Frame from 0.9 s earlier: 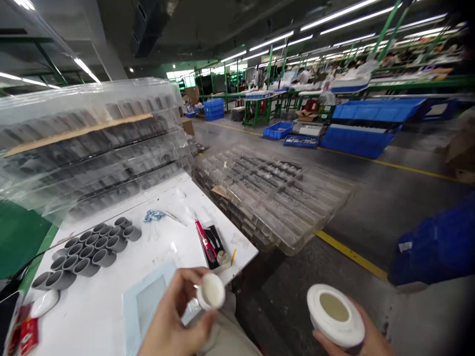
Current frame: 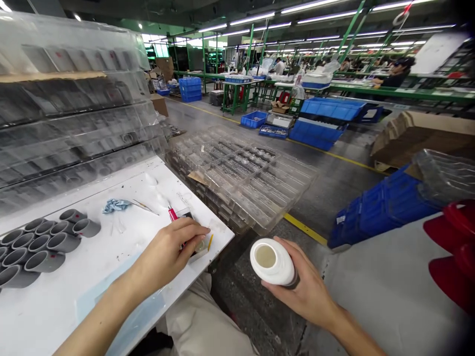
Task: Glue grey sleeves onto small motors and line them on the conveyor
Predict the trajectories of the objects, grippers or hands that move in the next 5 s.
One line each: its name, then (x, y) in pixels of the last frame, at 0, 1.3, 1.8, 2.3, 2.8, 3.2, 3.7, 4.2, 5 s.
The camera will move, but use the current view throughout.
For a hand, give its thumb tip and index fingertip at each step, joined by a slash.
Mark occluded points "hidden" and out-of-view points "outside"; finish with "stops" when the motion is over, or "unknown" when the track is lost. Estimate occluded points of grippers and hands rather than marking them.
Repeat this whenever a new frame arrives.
white plastic bottle: (275, 264) (256, 263) (254, 256) (247, 248) (243, 248) (243, 247) (243, 246) (242, 243) (242, 241)
small tool tray with red cutter and glue cup: (187, 225) (196, 239) (191, 233) (177, 243) (177, 243) (177, 243) (177, 243) (177, 243) hidden
left hand: (203, 230)/(214, 233) (183, 238)/(187, 240) (204, 238)/(212, 243) (195, 232)/(204, 228) (196, 232)/(205, 226) (196, 233)/(205, 228) (196, 233)/(207, 231) (196, 235)/(208, 235) (196, 235)/(207, 236)
right hand: (267, 275)/(274, 240) (248, 277)/(254, 243) (249, 272)/(254, 236) (248, 261)/(247, 226) (248, 260)/(241, 227) (251, 257)/(240, 227) (255, 254)/(239, 227) (255, 251)/(237, 226) (257, 248)/(235, 223)

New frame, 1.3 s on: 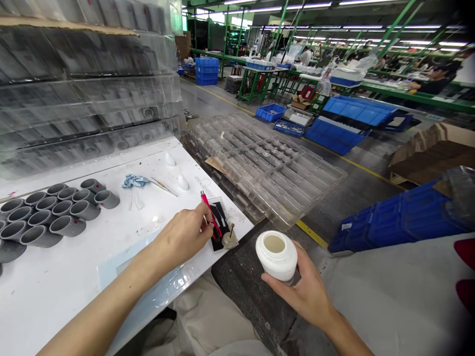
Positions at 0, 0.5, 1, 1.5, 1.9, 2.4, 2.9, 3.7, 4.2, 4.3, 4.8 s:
white plastic bottle: (278, 257) (278, 251) (272, 242) (269, 241) (271, 241) (271, 239) (271, 237) stops
small tool tray with red cutter and glue cup: (219, 225) (220, 219) (208, 227) (208, 227) (208, 227) (208, 227) (208, 227) hidden hidden hidden hidden
left hand: (205, 223)/(209, 225) (234, 226)/(240, 233) (227, 219)/(236, 216) (230, 220)/(238, 214) (230, 220)/(240, 216) (230, 220)/(243, 220) (231, 222)/(246, 224) (231, 223)/(245, 225) (231, 223)/(244, 224) (231, 223)/(243, 223) (230, 224)/(243, 219)
right hand: (267, 269)/(277, 237) (270, 265)/(280, 231) (271, 255)/(276, 220) (272, 253)/(271, 221) (276, 252)/(272, 220) (280, 249)/(273, 220) (282, 246)/(272, 218) (286, 243)/(271, 216) stops

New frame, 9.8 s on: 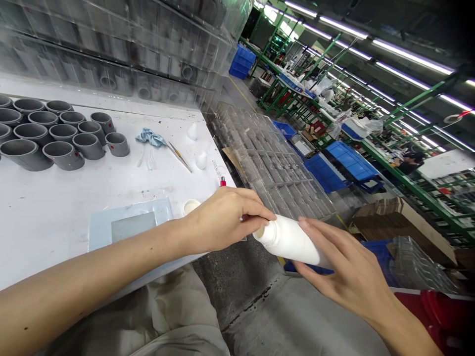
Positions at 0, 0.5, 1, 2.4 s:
white plastic bottle: (289, 239) (289, 240) (289, 240) (281, 266)
white bottle cap: (191, 208) (191, 208) (191, 208) (201, 208)
left hand: (267, 222)/(280, 223) (267, 222)/(280, 227) (267, 221)/(280, 225) (198, 220)/(196, 203)
right hand: (300, 251)/(300, 222) (299, 252)/(300, 222) (298, 250)/(299, 221) (269, 274)/(287, 253)

